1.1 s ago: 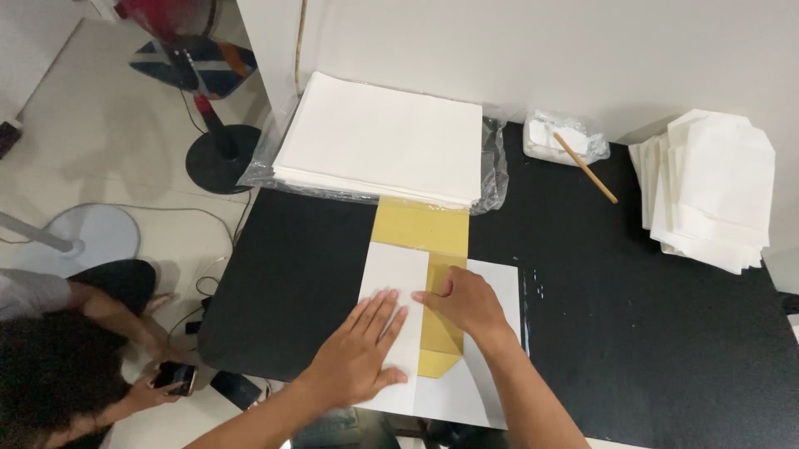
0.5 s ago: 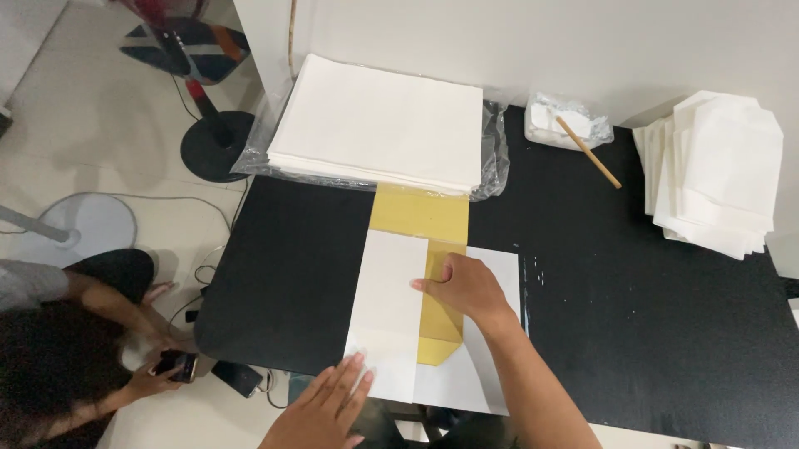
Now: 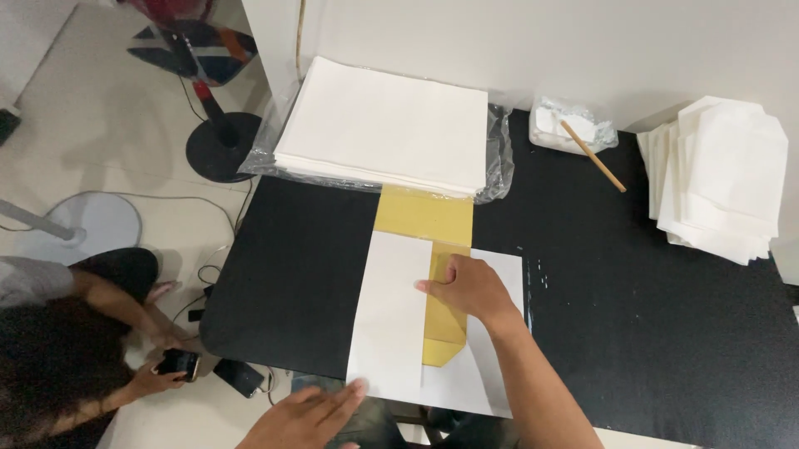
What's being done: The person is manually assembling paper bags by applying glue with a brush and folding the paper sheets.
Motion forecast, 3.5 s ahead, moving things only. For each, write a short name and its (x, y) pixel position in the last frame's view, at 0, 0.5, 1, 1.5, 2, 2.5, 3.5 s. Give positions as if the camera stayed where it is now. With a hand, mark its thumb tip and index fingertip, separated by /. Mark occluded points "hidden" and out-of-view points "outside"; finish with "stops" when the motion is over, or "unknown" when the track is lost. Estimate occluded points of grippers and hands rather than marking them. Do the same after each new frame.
white paper sheet: (432, 323) (433, 325) (435, 325) (435, 322) (421, 324) (414, 320) (413, 319)
left hand: (355, 442)/(366, 385) (412, 333)/(416, 268) (421, 346)/(423, 263) (420, 347)/(421, 263) (422, 346)/(422, 261) (426, 343)/(423, 257) (421, 341)/(429, 258)
right hand: (418, 286)/(452, 284) (423, 284)/(446, 289) (470, 268)/(483, 249) (506, 286)/(521, 299) (477, 277)/(473, 299) (431, 282)/(433, 306) (455, 306)/(456, 274)

